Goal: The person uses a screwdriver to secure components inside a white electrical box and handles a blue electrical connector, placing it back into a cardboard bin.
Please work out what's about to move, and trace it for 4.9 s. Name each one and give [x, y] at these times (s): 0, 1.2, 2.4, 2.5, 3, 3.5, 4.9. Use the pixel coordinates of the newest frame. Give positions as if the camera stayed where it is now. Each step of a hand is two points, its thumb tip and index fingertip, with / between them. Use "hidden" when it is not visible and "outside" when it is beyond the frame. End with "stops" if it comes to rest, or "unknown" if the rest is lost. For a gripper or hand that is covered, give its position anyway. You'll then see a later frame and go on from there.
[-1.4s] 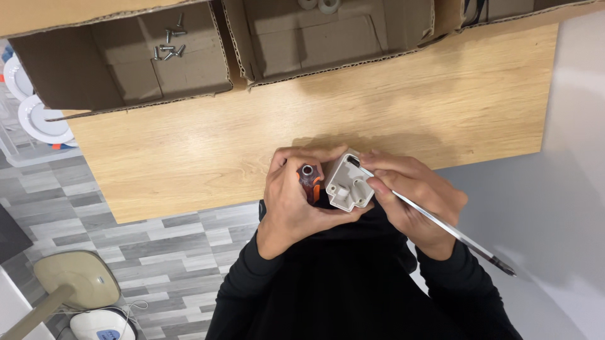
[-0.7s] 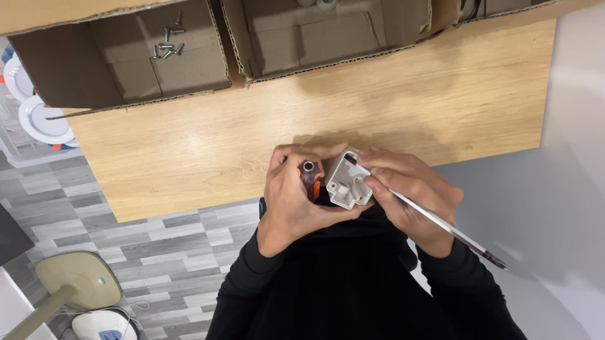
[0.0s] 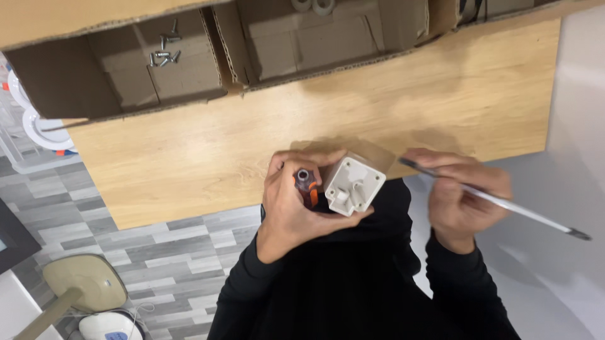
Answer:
metal screwdriver shaft: [494, 199] [495, 199] [430, 220] [437, 220] [428, 220] stops
left hand: [369, 216]/[339, 154] [369, 199]/[312, 186] [371, 204]/[313, 181] stops
right hand: [443, 183]/[438, 167] [445, 205]/[460, 183] [366, 197]/[381, 182] [371, 203]/[382, 185] [366, 199]/[378, 182] [364, 199]/[377, 182] [364, 197]/[374, 183]

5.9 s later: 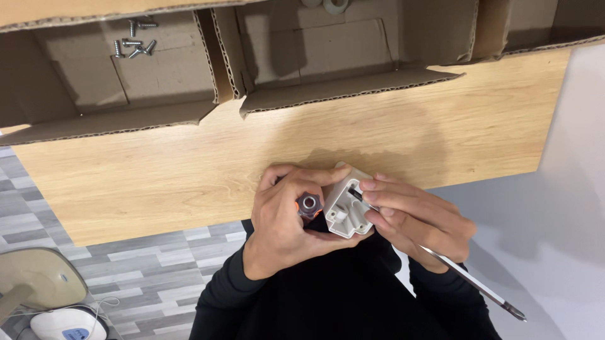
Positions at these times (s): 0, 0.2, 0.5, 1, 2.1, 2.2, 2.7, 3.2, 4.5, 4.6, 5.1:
left hand: [375, 221]/[316, 205] [371, 223]/[315, 203] [371, 223]/[315, 205] [371, 221]/[315, 205] [372, 224]/[316, 202] [371, 224]/[317, 201] [375, 225]/[320, 200] [373, 226]/[321, 198] [367, 226]/[322, 192] [375, 225]/[320, 198] [373, 229]/[318, 201]

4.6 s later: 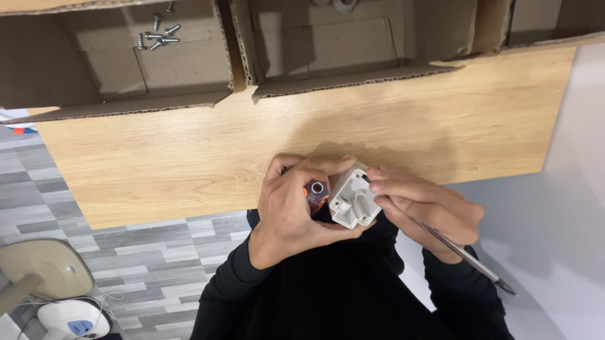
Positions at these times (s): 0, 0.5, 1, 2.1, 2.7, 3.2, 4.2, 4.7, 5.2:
white plastic electrical box: [354, 196] [356, 197] [355, 197] [352, 197] [351, 197] [351, 200] outside [322, 337] outside
orange screwdriver handle: [317, 195] [316, 196] [316, 195] [316, 196] [316, 195] [319, 199] [297, 297] outside hidden
metal screwdriver shaft: [439, 235] [435, 242] [424, 249] [416, 247] [416, 247] [418, 252] [514, 193] [515, 158] [501, 162]
left hand: [377, 217]/[325, 188] [375, 221]/[323, 191] [373, 216]/[323, 189] [374, 215]/[326, 187] [372, 215]/[333, 172] [372, 220]/[334, 190] outside outside/[316, 314] outside/[488, 91]
right hand: [377, 210]/[387, 200] [374, 207]/[395, 198] [373, 212]/[388, 203] [367, 206]/[390, 221] [363, 206]/[389, 222] [365, 206]/[375, 217] [470, 146]/[481, 154] [451, 131]/[468, 130] [446, 143]/[459, 148]

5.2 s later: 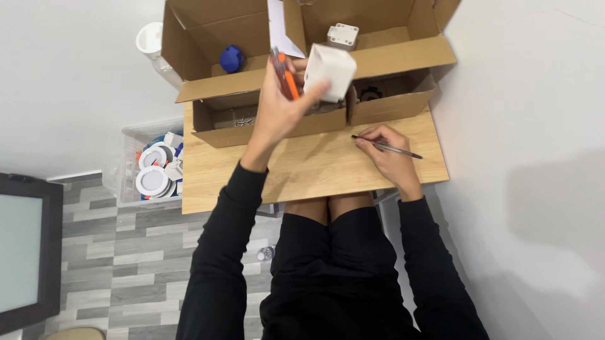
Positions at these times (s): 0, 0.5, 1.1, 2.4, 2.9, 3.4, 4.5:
white plastic electrical box: [329, 73] [323, 11] [323, 56] stops
orange screwdriver handle: [285, 76] outside [284, 59] [291, 227] [294, 240] [272, 192] [265, 175]
metal screwdriver shaft: [387, 147] [383, 151] [384, 149] [373, 205] [352, 217] [317, 183] [317, 169]
left hand: [326, 85]/[297, 74] [334, 27]/outside [287, 51]/[296, 73] [307, 232]/[307, 213] [311, 247]/[317, 238] [283, 198]/[280, 185] [228, 168]/[213, 155]
right hand: [357, 141]/[363, 142] [357, 142]/[361, 144] [359, 141]/[360, 134] [333, 217]/[333, 211] [308, 243]/[311, 233] [341, 193]/[341, 176] [360, 148]/[362, 151]

